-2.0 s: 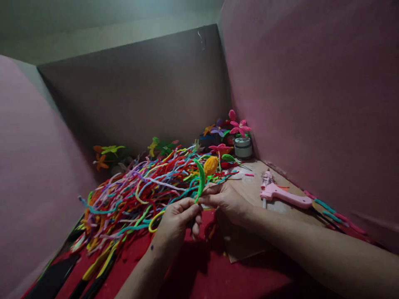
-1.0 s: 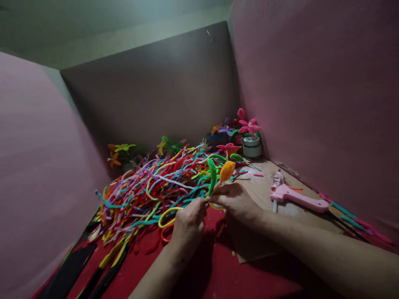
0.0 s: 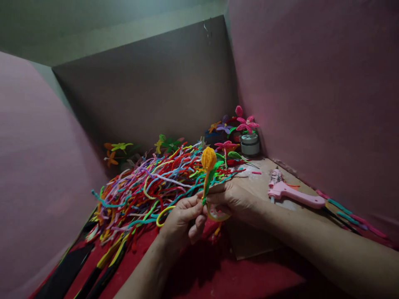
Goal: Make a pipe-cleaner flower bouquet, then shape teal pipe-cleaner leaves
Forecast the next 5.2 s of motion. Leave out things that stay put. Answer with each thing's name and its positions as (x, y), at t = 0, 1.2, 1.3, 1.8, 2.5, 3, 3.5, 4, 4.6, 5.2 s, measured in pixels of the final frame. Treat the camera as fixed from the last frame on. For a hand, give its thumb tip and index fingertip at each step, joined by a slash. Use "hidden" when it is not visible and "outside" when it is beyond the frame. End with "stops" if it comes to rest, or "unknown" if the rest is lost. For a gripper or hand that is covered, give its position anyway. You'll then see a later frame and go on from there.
orange pipe-cleaner tulip with green leaf: (207, 179) (213, 179) (213, 179) (211, 180) (213, 181) (208, 182) (213, 180) (214, 181) (217, 181) (213, 179)
left hand: (205, 204)/(205, 211) (209, 200)/(207, 201) (208, 202)/(207, 204) (205, 199)/(202, 210) (206, 200)/(203, 208) (200, 204)/(200, 213) (207, 200)/(203, 199) (204, 199)/(199, 209) (207, 202)/(207, 208) (207, 200)/(206, 208)
right hand: (206, 201)/(201, 200) (207, 193)/(211, 200) (205, 195)/(212, 201) (204, 198)/(204, 200) (205, 202)/(206, 211) (204, 205)/(199, 203) (206, 194)/(204, 197) (206, 197)/(202, 197) (206, 196)/(205, 200) (205, 195)/(206, 201)

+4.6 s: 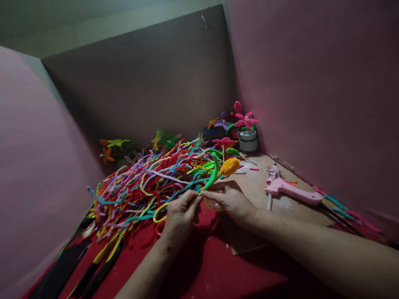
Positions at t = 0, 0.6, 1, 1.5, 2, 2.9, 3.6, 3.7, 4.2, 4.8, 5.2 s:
right hand: (202, 193)/(201, 196) (201, 191)/(202, 198) (202, 194)/(205, 204) (203, 196)/(199, 195) (203, 193)/(200, 191) (203, 192)/(200, 197) (202, 195)/(202, 198) (203, 194)/(206, 198) (202, 193)/(206, 199) (204, 191)/(205, 192) (204, 193)/(210, 201)

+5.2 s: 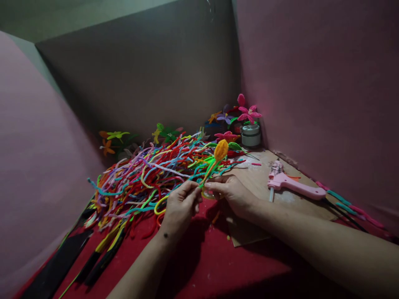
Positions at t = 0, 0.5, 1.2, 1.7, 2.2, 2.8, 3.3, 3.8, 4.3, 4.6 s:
orange pipe-cleaner tulip with green leaf: (210, 170) (209, 170) (212, 171) (213, 171) (212, 169) (199, 177) (200, 178) (195, 178) (195, 183) (194, 184)
small roll of clear tape: (213, 193) (213, 194) (213, 196) (213, 197) (213, 194) (211, 207) (208, 209) (211, 212) stops
right hand: (206, 186)/(212, 193) (206, 190)/(206, 191) (204, 187)/(200, 186) (204, 188)/(204, 190) (203, 190)/(205, 195) (197, 202)/(201, 205) (201, 204)/(203, 205) (204, 201)/(212, 210) (200, 202)/(209, 207) (200, 204)/(209, 210)

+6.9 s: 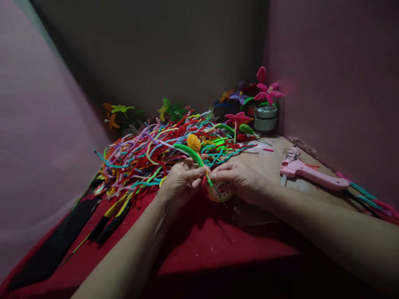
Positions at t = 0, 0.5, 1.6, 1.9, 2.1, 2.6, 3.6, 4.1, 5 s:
left hand: (208, 171)/(204, 159) (213, 170)/(204, 178) (210, 170)/(205, 176) (210, 175)/(206, 180) (209, 174)/(209, 178) (212, 168)/(210, 175) (209, 175)/(210, 176) (212, 171)/(206, 177) (205, 175)/(207, 176)
right hand: (210, 179)/(214, 183) (210, 176)/(217, 185) (212, 177)/(219, 187) (214, 185)/(221, 189) (214, 185)/(224, 189) (213, 180)/(217, 184) (212, 182)/(222, 188) (211, 176)/(217, 187) (208, 187)/(215, 193)

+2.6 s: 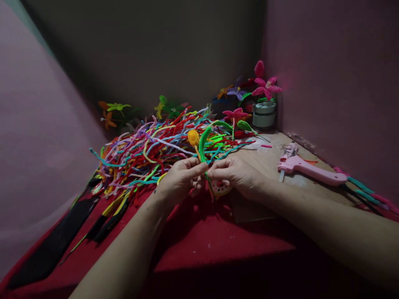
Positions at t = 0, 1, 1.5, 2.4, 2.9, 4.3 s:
orange pipe-cleaner tulip with green leaf: (202, 158) (199, 159) (195, 158) (191, 160) (196, 159) (198, 158)
small roll of clear tape: (220, 186) (216, 190) (217, 185) (214, 192) (217, 187) (214, 191)
left hand: (208, 165)/(207, 172) (205, 172)/(207, 173) (208, 168)/(203, 175) (201, 172)/(203, 174) (209, 171)/(206, 173) (205, 173)/(205, 172)
right hand: (210, 177)/(214, 181) (208, 179)/(218, 185) (208, 173)/(214, 184) (204, 184)/(211, 190) (204, 179)/(211, 185) (206, 182)/(212, 186)

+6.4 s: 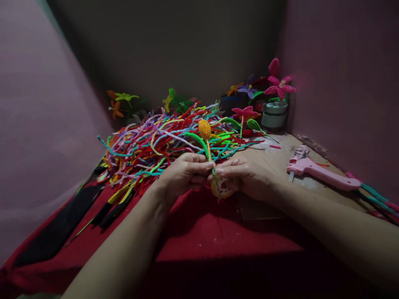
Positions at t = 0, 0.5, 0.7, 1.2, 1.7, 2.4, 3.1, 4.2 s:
small roll of clear tape: (223, 187) (226, 188) (227, 188) (227, 188) (227, 187) (237, 177) stops
scissors with red and yellow handles: hidden hidden hidden hidden (165, 172) (165, 172) (187, 175) (199, 218)
left hand: (215, 166)/(209, 171) (207, 160)/(208, 166) (208, 159)/(210, 165) (209, 158)/(215, 166) (212, 159)/(207, 169) (211, 158)/(209, 166) (177, 182)/(177, 181) (210, 229)/(213, 241)
right hand: (217, 176)/(221, 183) (217, 181)/(210, 176) (218, 179)/(211, 177) (211, 177)/(218, 188) (213, 175)/(218, 188) (220, 171)/(221, 176) (225, 170)/(227, 178) (226, 170)/(225, 174)

